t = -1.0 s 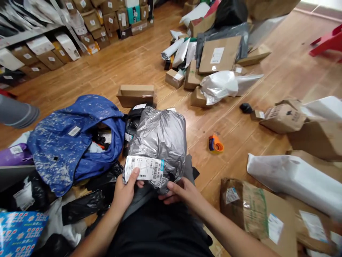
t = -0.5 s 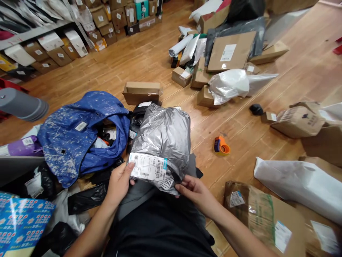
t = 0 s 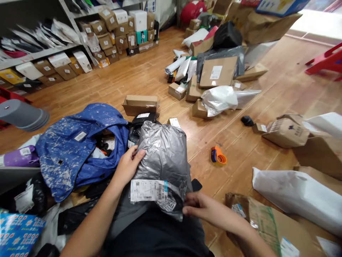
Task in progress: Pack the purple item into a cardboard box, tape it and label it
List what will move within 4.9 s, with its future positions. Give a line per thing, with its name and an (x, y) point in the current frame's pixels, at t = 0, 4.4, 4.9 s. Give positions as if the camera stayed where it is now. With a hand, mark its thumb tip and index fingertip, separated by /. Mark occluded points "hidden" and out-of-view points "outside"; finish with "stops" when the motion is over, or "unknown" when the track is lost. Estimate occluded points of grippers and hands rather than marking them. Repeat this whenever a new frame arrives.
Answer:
silver plastic mailer: (160, 166) (145, 117) (145, 117)
left hand: (144, 150)/(143, 148) (107, 151)/(106, 151) unknown
right hand: (181, 205)/(186, 209) (188, 117)/(186, 122) unknown

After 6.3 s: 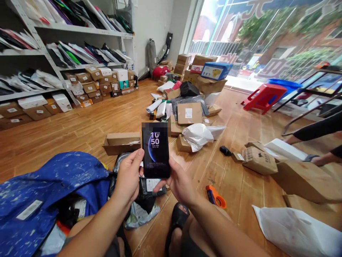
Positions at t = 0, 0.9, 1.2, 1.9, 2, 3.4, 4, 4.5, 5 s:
black smartphone: (156, 150) (160, 149) (160, 149) (160, 150) (160, 150) (159, 155) (150, 164) (147, 170) (147, 170)
left hand: (147, 149)/(150, 153) (150, 149)/(152, 152) (150, 148)/(153, 154) (149, 149)/(153, 152) (149, 149)/(153, 152) (145, 147)/(147, 147) (138, 149)/(142, 145) unknown
right hand: (168, 157)/(151, 154) (171, 163)/(158, 156) (166, 176)/(158, 158) (164, 179)/(156, 160) (163, 180)/(157, 159) (170, 160)/(156, 161) (163, 161)/(146, 167) (152, 207)/(141, 170) (148, 210)/(140, 168)

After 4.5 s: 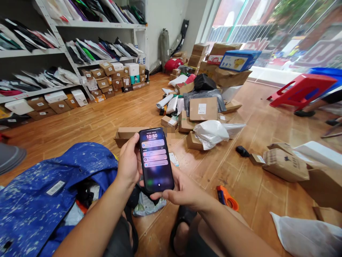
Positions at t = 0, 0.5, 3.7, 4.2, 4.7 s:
black smartphone: (156, 161) (156, 161) hidden hidden outside
white plastic mailer with black lining: hidden hidden outside outside (142, 232)

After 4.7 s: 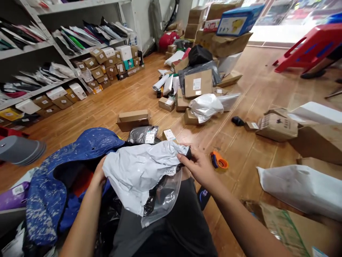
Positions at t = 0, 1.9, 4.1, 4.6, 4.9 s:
white plastic mailer with black lining: (142, 171) (156, 172) (139, 188) (155, 187) (159, 181)
clear plastic bag with dark contents: (163, 198) (179, 213) hidden hidden hidden
left hand: (112, 159)/(111, 158) (141, 168)/(147, 163) unknown
right hand: (175, 156)/(175, 157) (158, 203)/(160, 207) (185, 201)/(191, 213) (214, 201)/(208, 212) (205, 208)/(210, 219)

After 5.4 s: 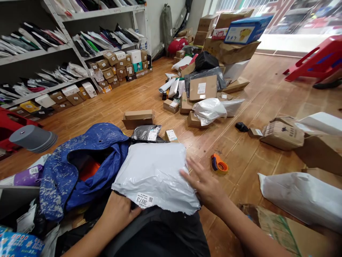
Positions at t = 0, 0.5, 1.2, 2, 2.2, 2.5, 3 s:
white plastic mailer with black lining: (156, 176) (150, 172) (154, 152) (162, 156) (162, 158) (166, 156) (173, 115)
left hand: (140, 202)/(139, 185) (128, 177)/(136, 171) (124, 163)/(132, 159) (140, 158)/(136, 161) (142, 161)/(141, 152) (148, 170)/(147, 165) (132, 139)/(132, 135)
right hand: (194, 179)/(180, 171) (177, 191)/(163, 186) (187, 147)/(180, 152) (188, 160)/(195, 172) (187, 160)/(195, 168) (202, 154)/(204, 160) (152, 90)/(145, 50)

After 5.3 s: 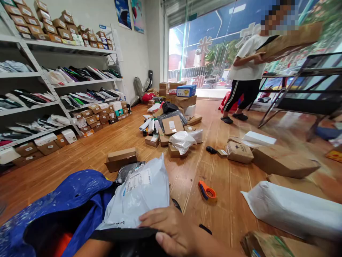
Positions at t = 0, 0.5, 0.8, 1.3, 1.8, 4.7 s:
white plastic mailer with black lining: (136, 200) (143, 205) (144, 210) (144, 210) (144, 220) (143, 198)
orange and blue tape dispenser: (207, 191) (207, 191) (207, 191) (207, 191) (207, 191) (165, 213)
right hand: (156, 245)/(138, 244) (175, 229)/(169, 241) (168, 238)/(165, 246) (179, 227)/(164, 216) (180, 240)/(168, 240) (157, 201)/(159, 216)

